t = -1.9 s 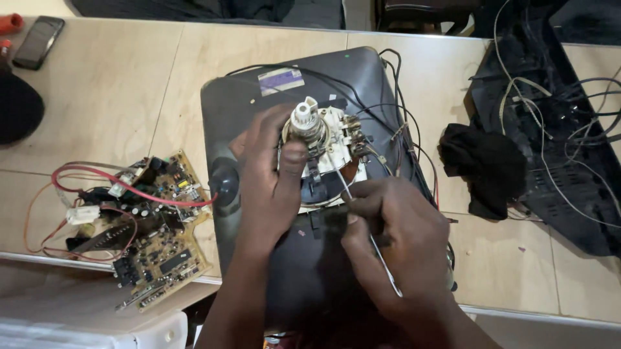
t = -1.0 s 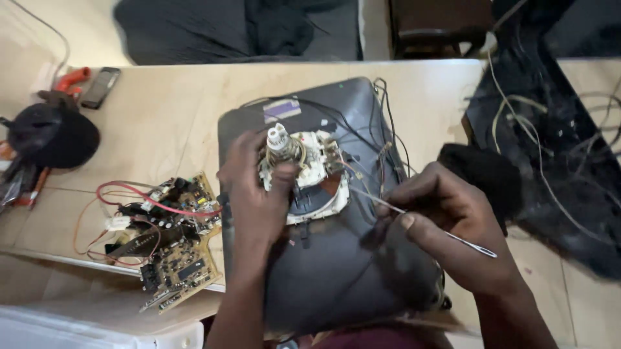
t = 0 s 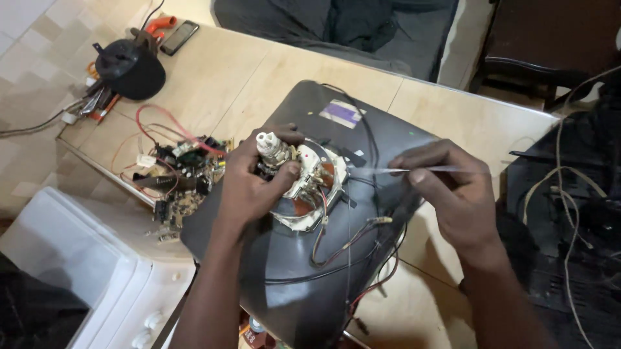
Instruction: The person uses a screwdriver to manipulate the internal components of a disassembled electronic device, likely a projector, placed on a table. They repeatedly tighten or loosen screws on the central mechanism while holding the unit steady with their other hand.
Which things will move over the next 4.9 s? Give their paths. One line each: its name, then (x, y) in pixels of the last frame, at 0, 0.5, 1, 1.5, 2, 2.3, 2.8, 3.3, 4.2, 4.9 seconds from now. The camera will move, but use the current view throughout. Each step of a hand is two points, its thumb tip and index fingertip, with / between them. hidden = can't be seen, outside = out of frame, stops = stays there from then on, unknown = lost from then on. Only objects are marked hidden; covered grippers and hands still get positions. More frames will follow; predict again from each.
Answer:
dark gray CRT picture tube with white yoke: (306, 204) (299, 194) (304, 190) (305, 191) (302, 192) (304, 190) (306, 196) (309, 196) (309, 195) (303, 196)
long thin metal needle-like screwdriver: (422, 170) (358, 131) (366, 132) (361, 137) (359, 137) (366, 126) (370, 134) (372, 134) (363, 150) (366, 139)
left hand: (301, 164)/(295, 140) (274, 169)/(273, 135) (268, 164)/(278, 139) (268, 163)/(278, 138) (268, 165)/(277, 139) stops
right hand: (414, 172)/(410, 165) (344, 145)/(346, 139) (344, 149)/(354, 147) (346, 143)/(357, 142) (344, 142)/(353, 142) (343, 142)/(355, 141) (351, 141)/(364, 141) (348, 148)/(361, 149) stops

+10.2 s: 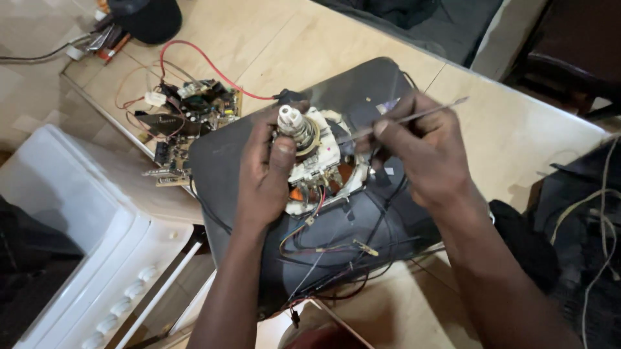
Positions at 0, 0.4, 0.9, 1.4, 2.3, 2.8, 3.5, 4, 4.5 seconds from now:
long thin metal needle-like screwdriver: (401, 120) (398, 120) (388, 122) (386, 124) (397, 125) (383, 141) (387, 128) (380, 112) (379, 156)
right hand: (375, 127)/(388, 129) (372, 130)/(387, 131) (369, 130)/(380, 126) (362, 128)/(372, 125) (362, 137)/(370, 137) (359, 143)/(374, 145) (359, 136)/(372, 133) (364, 119)/(377, 116) (362, 149)/(374, 156)

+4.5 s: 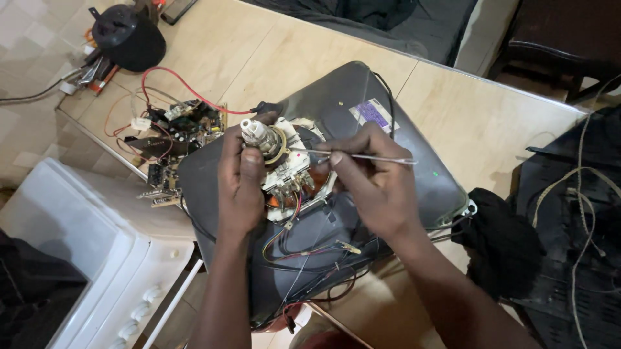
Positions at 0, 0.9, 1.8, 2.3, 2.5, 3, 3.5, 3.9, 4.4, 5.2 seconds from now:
dark gray CRT picture tube with white yoke: (306, 189) (307, 190) (306, 189) (301, 190) (301, 191) (297, 192) (295, 194) stops
long thin metal needle-like screwdriver: (351, 156) (344, 174) (336, 194) (360, 144) (354, 139) (351, 150) (352, 149) (352, 151) (351, 149) (364, 153)
right hand: (336, 151)/(347, 156) (322, 165)/(329, 165) (318, 190)/(324, 186) (334, 152)/(344, 150) (336, 145)/(343, 143) (327, 159)/(338, 156) (328, 159)/(341, 156) (328, 160)/(343, 156) (328, 159)/(337, 155) (340, 160)/(345, 156)

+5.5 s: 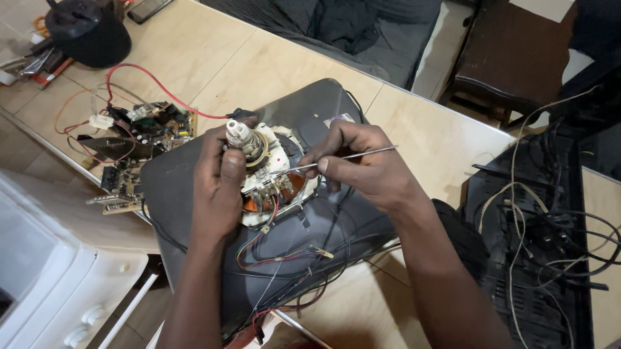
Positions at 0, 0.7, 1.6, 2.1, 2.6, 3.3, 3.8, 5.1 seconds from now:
dark gray CRT picture tube with white yoke: (278, 197) (279, 197) (282, 200) (281, 201) (285, 206) (285, 205) (288, 205) (276, 191)
long thin metal needle-like screwdriver: (342, 158) (340, 159) (391, 141) (408, 150) (426, 160) (423, 161) (416, 163) (322, 117)
left hand: (235, 149)/(250, 125) (235, 149)/(250, 127) (314, 191)/(218, 146) (299, 181)/(225, 135) (290, 197)/(225, 136) (291, 201)/(226, 137) (298, 202)/(225, 141) (237, 147)/(248, 125)
right hand: (319, 163)/(324, 162) (319, 164)/(325, 163) (387, 135)/(388, 137) (398, 143)/(400, 143) (414, 156)/(417, 154) (412, 159)/(415, 156) (406, 159)/(406, 157) (309, 125)/(306, 129)

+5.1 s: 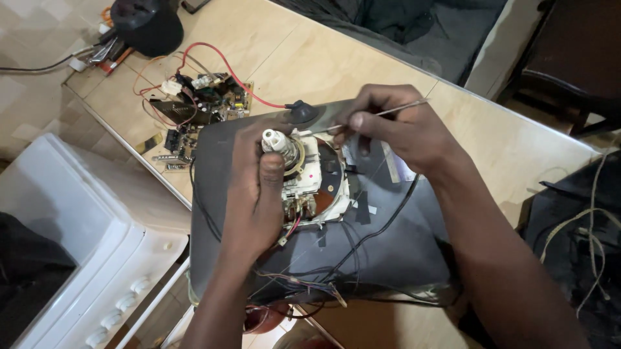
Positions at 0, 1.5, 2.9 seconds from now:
dark gray CRT picture tube with white yoke: (312, 201) (346, 165) (345, 166)
left hand: (273, 155)/(287, 127) (291, 159)/(277, 134) (292, 159)/(277, 140)
right hand: (352, 126)/(348, 130) (354, 110)/(345, 125) (349, 120)/(340, 126)

